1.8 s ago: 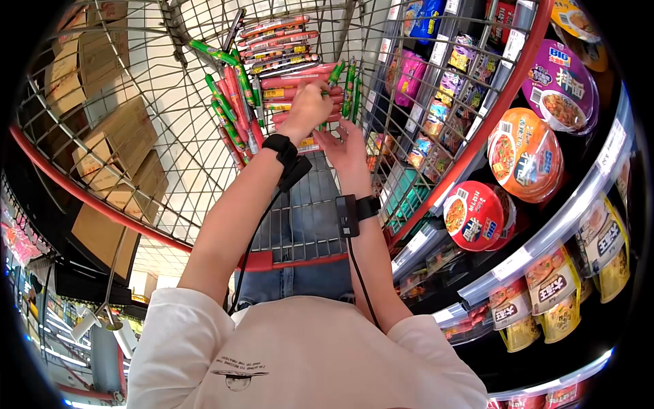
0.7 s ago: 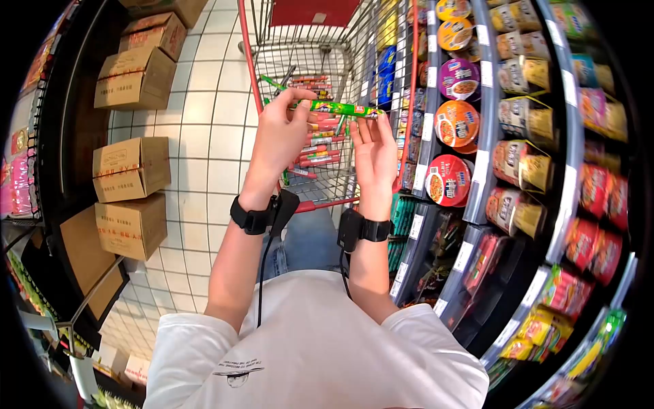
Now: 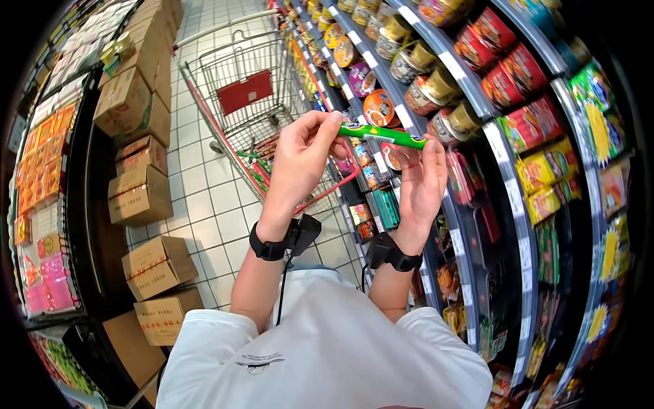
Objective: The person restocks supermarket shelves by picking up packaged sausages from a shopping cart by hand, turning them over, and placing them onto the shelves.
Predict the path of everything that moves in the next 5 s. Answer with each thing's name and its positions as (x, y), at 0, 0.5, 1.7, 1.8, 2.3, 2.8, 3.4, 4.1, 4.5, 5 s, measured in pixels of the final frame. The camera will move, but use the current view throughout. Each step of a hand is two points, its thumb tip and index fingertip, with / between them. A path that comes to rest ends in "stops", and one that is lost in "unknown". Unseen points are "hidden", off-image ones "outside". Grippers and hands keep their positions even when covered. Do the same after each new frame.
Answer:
green-wrapped sausage: (380, 135) (498, 258) (496, 378) (493, 377) (464, 371) (448, 370) (467, 390) (486, 381) (502, 362) (507, 336)
left hand: (339, 113)/(346, 127) (487, 234)/(480, 238) (491, 372)/(504, 360) (487, 371)/(501, 359) (455, 358)/(471, 348) (444, 354)/(448, 346) (471, 376)/(471, 367) (494, 369)/(491, 365) (507, 349)/(509, 344) (505, 323)/(507, 319)
right hand: (434, 141)/(424, 135) (523, 271)/(516, 270) (494, 388)/(505, 377) (491, 389)/(502, 379) (468, 386)/(476, 378) (461, 392)/(462, 385) (474, 401)/(469, 394) (475, 394)/(476, 387) (491, 373)/(489, 375) (501, 350)/(501, 351)

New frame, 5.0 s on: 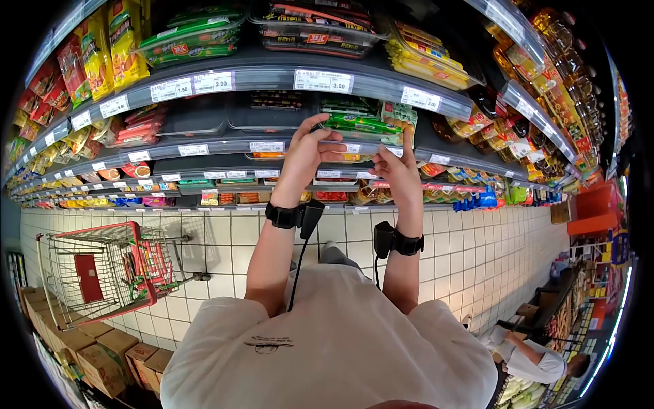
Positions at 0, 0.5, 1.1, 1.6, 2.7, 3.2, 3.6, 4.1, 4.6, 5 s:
thick pink sausage with yellow-green label: hidden hidden hidden hidden hidden hidden (135, 268) (134, 269) (105, 282) (82, 296)
left hand: (325, 126)/(330, 114) (342, 127)/(338, 119) (365, 138)/(367, 138) (221, 230)/(226, 222) (130, 320)/(136, 316) (115, 278)/(119, 275) (134, 271)/(138, 271) (133, 274)/(134, 270) (111, 292)/(111, 290) (88, 316)/(88, 309)
right hand: (383, 146)/(404, 133) (387, 138)/(395, 128) (380, 140)/(373, 143) (236, 200)/(234, 203) (118, 271)/(122, 270) (121, 265)/(127, 264) (132, 260)/(138, 258) (126, 266)/(131, 265) (95, 275)/(100, 272) (67, 274)/(75, 279)

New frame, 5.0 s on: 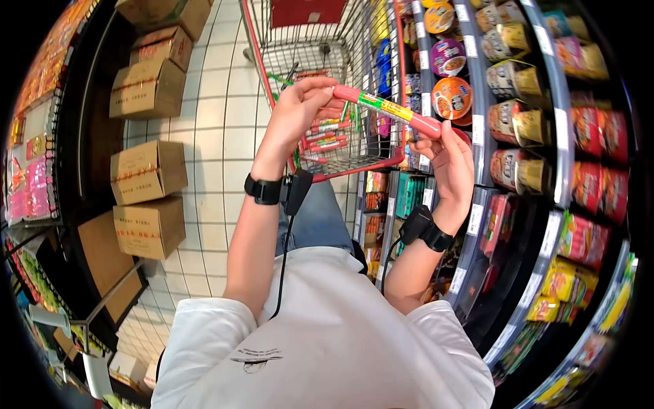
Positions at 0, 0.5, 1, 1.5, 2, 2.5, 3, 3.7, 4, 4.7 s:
thick pink sausage with yellow-green label: (386, 108) (469, 186) (506, 294) (489, 348) (474, 374) (482, 353) (444, 339) (451, 367) (444, 377) (463, 345)
left hand: (330, 86)/(338, 82) (364, 150)/(377, 124) (485, 305)/(495, 277) (497, 344)/(502, 333) (482, 379)/(490, 372) (507, 346)/(518, 334) (453, 359)/(459, 354) (435, 378)/(455, 363) (426, 387)/(454, 370) (458, 345)/(473, 320)
right hand: (448, 122)/(426, 118) (538, 239)/(522, 205) (528, 321)/(530, 295) (491, 371)/(497, 359) (473, 393)/(480, 382) (471, 391)/(478, 374) (421, 355)/(447, 336) (450, 396)/(470, 386) (439, 407)/(462, 401) (460, 389)/(462, 378)

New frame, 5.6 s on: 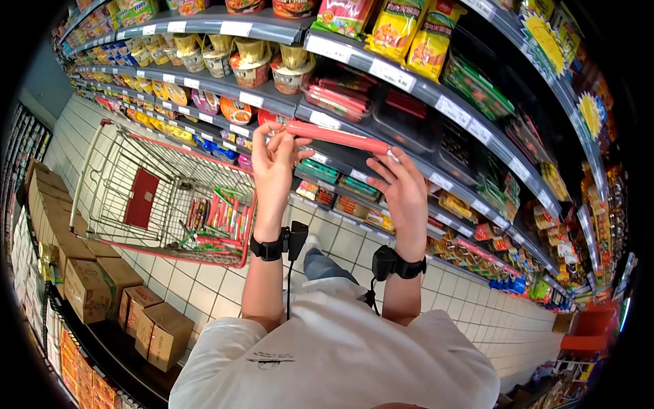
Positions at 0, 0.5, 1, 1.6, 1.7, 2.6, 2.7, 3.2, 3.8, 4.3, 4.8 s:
thick pink sausage with yellow-green label: (337, 137) (343, 89) (341, 90) (333, 107) (333, 107) hidden hidden hidden hidden hidden hidden
green-wrapped sausage: hidden hidden hidden hidden hidden (224, 230) (224, 230) (224, 230) (223, 230) (212, 226) (197, 220)
left hand: (289, 132)/(284, 123) (314, 74)/(305, 77) (318, 79)/(320, 78) (257, 147)/(259, 148) (237, 174)/(240, 174) (186, 253)/(192, 255) (183, 245)/(188, 247) (198, 224)/(198, 226) (210, 217)/(205, 221) (196, 218)/(196, 216) (184, 239)/(180, 237)
right hand: (395, 156)/(390, 147) (375, 95)/(375, 97) (376, 89)/(370, 89) (310, 120)/(305, 118) (280, 142)/(275, 140) (203, 203)/(204, 208) (197, 200)/(199, 205) (213, 216)/(218, 223) (221, 213)/(221, 222) (210, 210)/(213, 221) (184, 218)/(184, 222)

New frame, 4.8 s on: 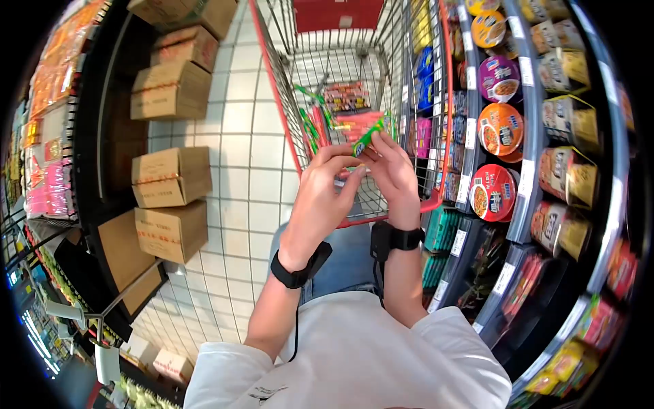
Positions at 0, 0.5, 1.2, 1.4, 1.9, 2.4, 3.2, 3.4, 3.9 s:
green-wrapped sausage: (369, 136) (367, 298) outside outside outside outside outside outside outside
left hand: (362, 170)/(360, 157) (297, 362)/(298, 346) outside outside outside outside outside outside outside
right hand: (379, 132)/(371, 131) (353, 371)/(367, 333) outside outside outside outside outside outside outside

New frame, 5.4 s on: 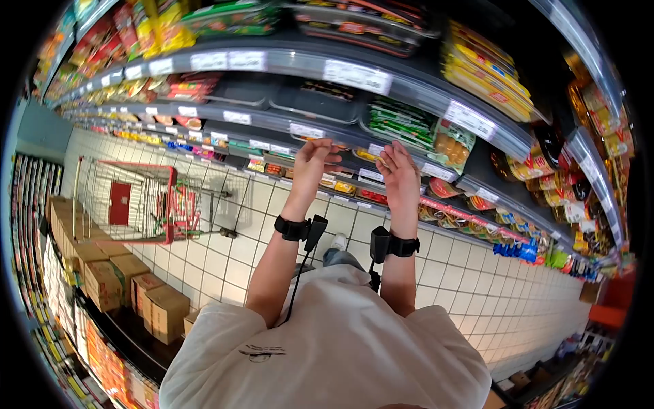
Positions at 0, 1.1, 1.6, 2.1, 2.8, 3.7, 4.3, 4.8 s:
thin red-wrapped sausage: hidden hidden hidden hidden hidden hidden (120, 219) (113, 249)
left hand: (327, 143)/(332, 139) outside/(101, 408) (100, 394)/(81, 382) (62, 284)/(62, 275) (163, 215)/(164, 225) (160, 214)/(160, 216) (114, 228)/(116, 226) (108, 256)/(109, 252)
right hand: (399, 149)/(394, 139) (134, 264)/(136, 264) (114, 243)/(117, 245) (114, 195)/(115, 198) (146, 198)/(148, 201) (142, 193)/(143, 196) (121, 205)/(124, 207) (107, 237)/(109, 233)

